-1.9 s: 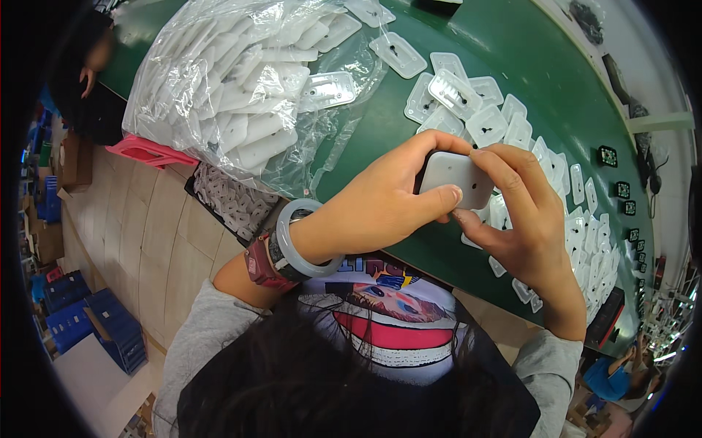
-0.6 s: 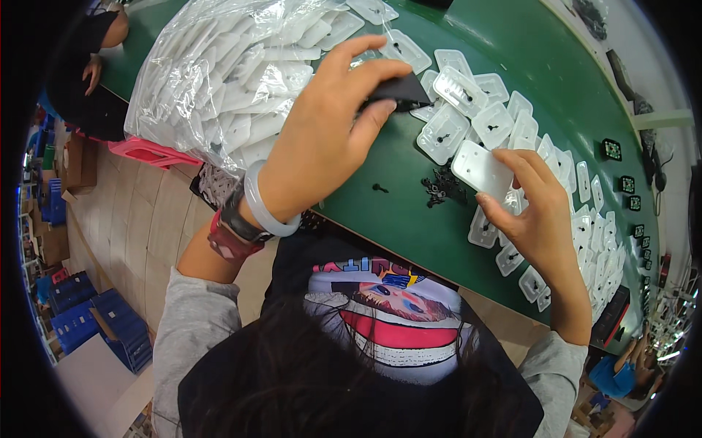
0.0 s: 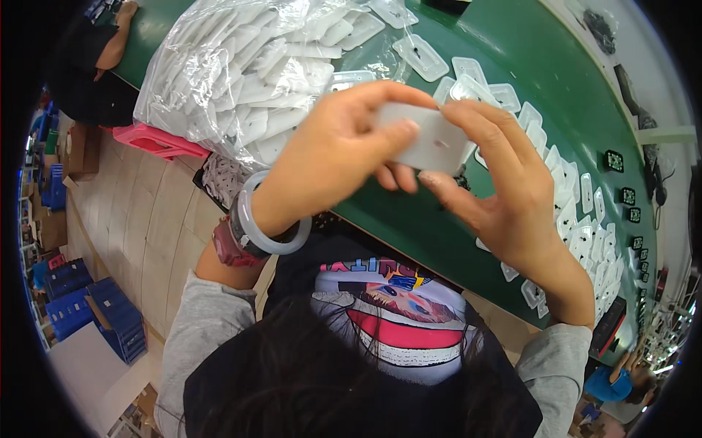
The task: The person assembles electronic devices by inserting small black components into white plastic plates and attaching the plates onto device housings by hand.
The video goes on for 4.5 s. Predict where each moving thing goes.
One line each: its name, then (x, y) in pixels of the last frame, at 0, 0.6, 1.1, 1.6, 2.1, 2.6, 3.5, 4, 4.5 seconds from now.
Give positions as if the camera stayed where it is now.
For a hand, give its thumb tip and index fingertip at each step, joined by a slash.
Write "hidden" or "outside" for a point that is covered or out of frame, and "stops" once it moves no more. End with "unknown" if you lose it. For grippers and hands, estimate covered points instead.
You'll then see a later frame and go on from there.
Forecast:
white plastic plate: (426, 138) (389, 134) (432, 138) (466, 182) (459, 148) (478, 162) (470, 177) (468, 191) (476, 178)
small black pin component: hidden hidden (498, 197) (485, 188) (473, 164) (496, 178) (481, 177) (476, 187) (483, 186)
left hand: (396, 114)/(407, 93) (384, 137)/(384, 106) (417, 160)/(429, 138) (454, 199)/(463, 184) (462, 173)/(464, 164) (456, 181)/(468, 155) (450, 185)/(468, 148) (449, 194)/(467, 163) (442, 185)/(476, 139)
right hand: (452, 168)/(457, 119) (445, 201)/(429, 184) (499, 204)/(496, 191) (492, 189)/(491, 178) (481, 174)/(482, 166) (508, 188)/(511, 175) (500, 199)/(494, 182) (493, 208)/(478, 191) (521, 161)/(472, 165)

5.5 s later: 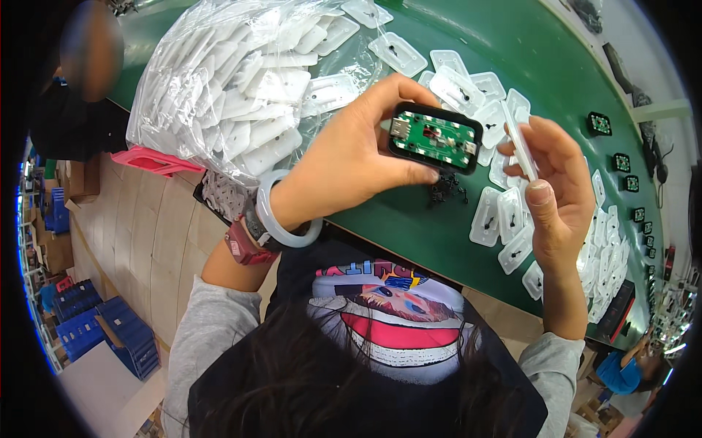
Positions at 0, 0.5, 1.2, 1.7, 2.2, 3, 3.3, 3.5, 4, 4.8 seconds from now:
white plastic plate: (519, 142) (465, 165) (453, 166) (472, 154) (510, 20) (497, 14) stops
black housing with circuit board: (434, 138) (427, 160) (413, 156) (469, 135) (506, 34) (494, 25) stops
clear bag of white plates: (239, 88) (239, 88) (239, 88) (239, 88) (239, 88) (242, 82) (236, 68) (246, 65) (240, 72) (227, 86)
left hand: (423, 175)/(437, 111) (456, 208)/(469, 133) (451, 178)/(467, 132) (458, 176)/(473, 123) (414, 152)/(399, 69) (107, 76)/(124, 74) unknown
right hand: (521, 184)/(527, 125) (467, 206)/(486, 139) (480, 192)/(485, 131) (480, 179)/(481, 127) (523, 28)/(512, 28) (478, 64)/(477, 39) (391, 151)/(371, 108) (374, 161)/(348, 114) (338, 132)/(306, 97) (506, 177)/(501, 142)

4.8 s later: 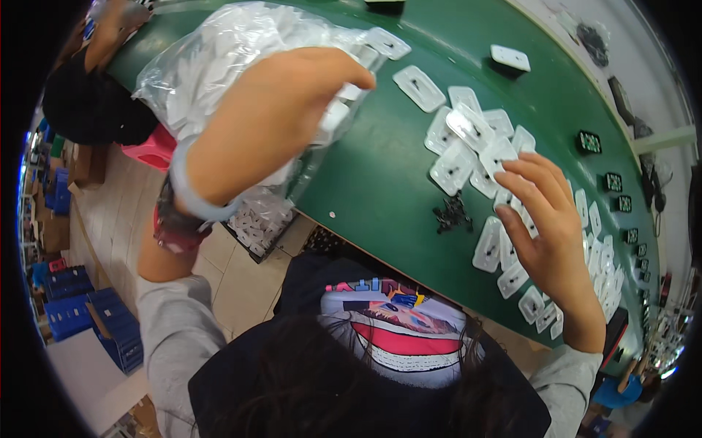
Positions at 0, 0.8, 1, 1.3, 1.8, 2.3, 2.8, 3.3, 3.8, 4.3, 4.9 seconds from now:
white plastic plate: hidden (350, 58) (387, 132) (434, 163) (438, 177) (449, 178) (446, 181) (464, 201) (465, 211) stops
small black pin component: hidden hidden hidden hidden hidden (501, 218) (505, 209) (474, 210) (476, 219) (477, 213) (479, 213)
left hand: (317, 83)/(337, 58) (326, 69)/(333, 63) (353, 136)/(360, 105) (413, 184)/(421, 139) (420, 195)/(427, 143) (439, 204)/(441, 156) (474, 222)/(476, 160) (462, 250)/(493, 173) (466, 260)/(497, 181) (469, 261)/(499, 182) (475, 260)/(500, 176)
right hand: (507, 207)/(504, 175) (473, 235)/(471, 224) (482, 233)/(482, 223) (491, 235)/(490, 222) (463, 248)/(457, 238) (506, 232)/(503, 216) (499, 229)/(504, 216) (480, 229)/(478, 216) (484, 240)/(483, 220) stops

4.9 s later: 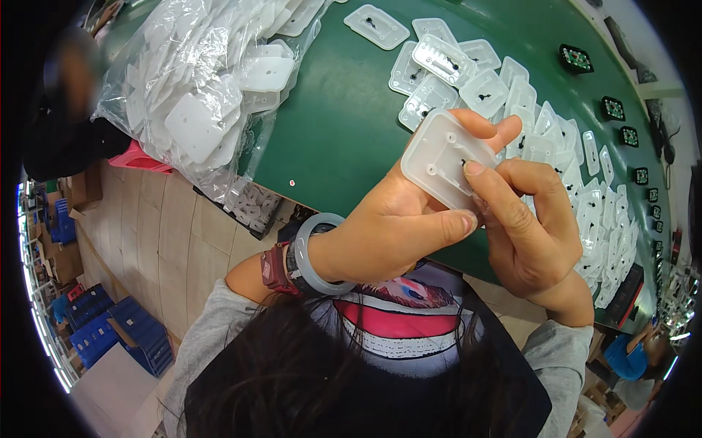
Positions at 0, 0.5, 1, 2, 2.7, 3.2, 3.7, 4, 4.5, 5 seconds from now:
white plastic plate: (449, 161) (438, 132) (452, 93) (432, 172) (474, 135) (452, 146) (448, 150) (456, 157) (446, 127) outside
small black pin component: (464, 163) (429, 148) (420, 104) (451, 140) (482, 131) (463, 144) (470, 148) (473, 158) hidden hidden
black housing with circuit board: (576, 59) (576, 59) (574, 54) (493, 163) (481, 176) (500, 165) (440, 188) (452, 120) (444, 101) (503, 13)
left hand: (463, 223)/(487, 115) (443, 203)/(457, 106) (426, 156)/(428, 78) (460, 106)/(477, 35) (467, 94)/(467, 43) (442, 124)/(458, 99) (447, 145)/(457, 109) (450, 154)/(462, 112) (453, 140)/(456, 89) (303, 101)/(325, 63)
right hand: (475, 200)/(472, 172) (559, 98)/(560, 54) (568, 83)/(568, 46) (471, 181)/(461, 115) (459, 183)/(470, 108) (449, 181)/(456, 107) (454, 177)/(463, 107) (468, 184)/(481, 113) (473, 141)/(465, 92) outside

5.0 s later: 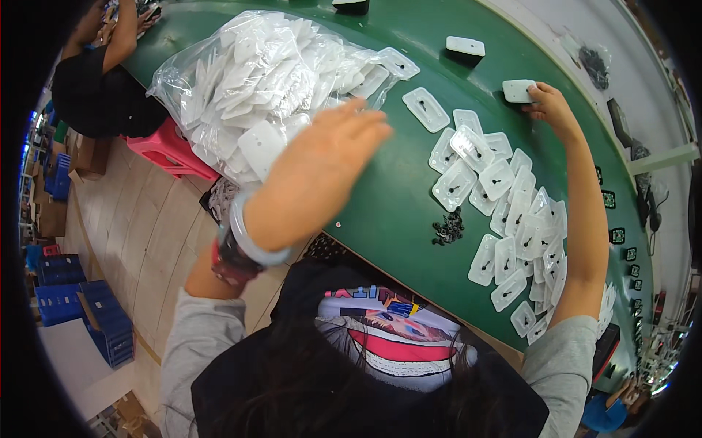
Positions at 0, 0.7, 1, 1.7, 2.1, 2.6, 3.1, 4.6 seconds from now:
white plastic plate: hidden (382, 103) (432, 137) (446, 182) (446, 187) (461, 205) (462, 213) (465, 223)
small black pin component: hidden hidden hidden (509, 220) (499, 218) (471, 215) (470, 221) (475, 226)
left hand: (364, 160)/(388, 134) (370, 121)/(380, 109) (411, 151)/(418, 135) (451, 206)/(453, 177) (475, 229)/(474, 188) (466, 249)/(490, 182) (469, 255)/(492, 190) (481, 270)/(497, 203)
right hand: (530, 90)/(524, 88) (530, 199)/(526, 186) (475, 240)/(471, 234) (508, 235)/(509, 228) (500, 236)/(501, 230) (480, 231)/(481, 224) (484, 234)/(483, 224) (480, 246)/(482, 229)

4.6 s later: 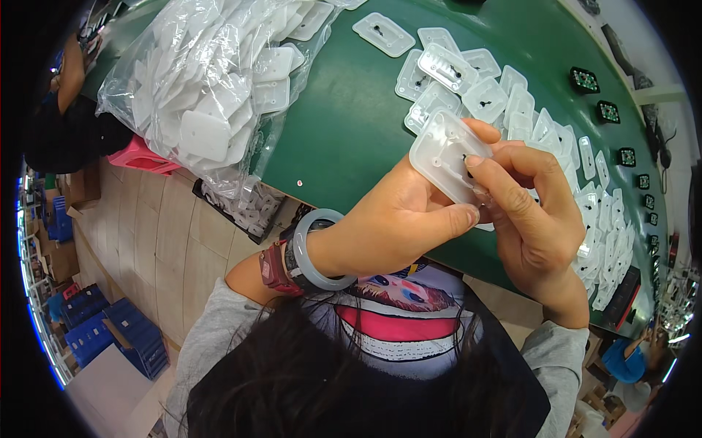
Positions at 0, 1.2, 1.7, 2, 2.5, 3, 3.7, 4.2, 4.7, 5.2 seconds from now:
white plastic plate: (451, 159) (504, 118) (482, 67) (411, 115) (467, 158) (455, 156) (454, 155) (458, 157) (454, 152) (451, 143)
small black pin component: (465, 162) (486, 119) (455, 71) (408, 103) (446, 135) (473, 160) (471, 163) (475, 164) (469, 160) hidden
black housing with circuit board: (585, 80) (542, 92) (503, 126) (497, 134) (516, 159) (506, 155) (448, 126) (451, 128) (453, 124) (450, 115)
left hand: (479, 219)/(491, 130) (455, 157)/(471, 86) (457, 119)/(451, 41) (415, 83)/(420, 11) (504, 124)/(563, 71) (465, 180)/(465, 108) (470, 174)/(459, 120) (464, 185)/(464, 129) unknown
right hand: (475, 187)/(473, 164) (541, 114)/(541, 73) (500, 146)/(502, 96) (494, 167)/(491, 107) (468, 186)/(471, 124) (457, 189)/(463, 123) (461, 184)/(474, 130) (464, 188)/(480, 132) (474, 185)/(483, 119) (469, 174)/(467, 114)

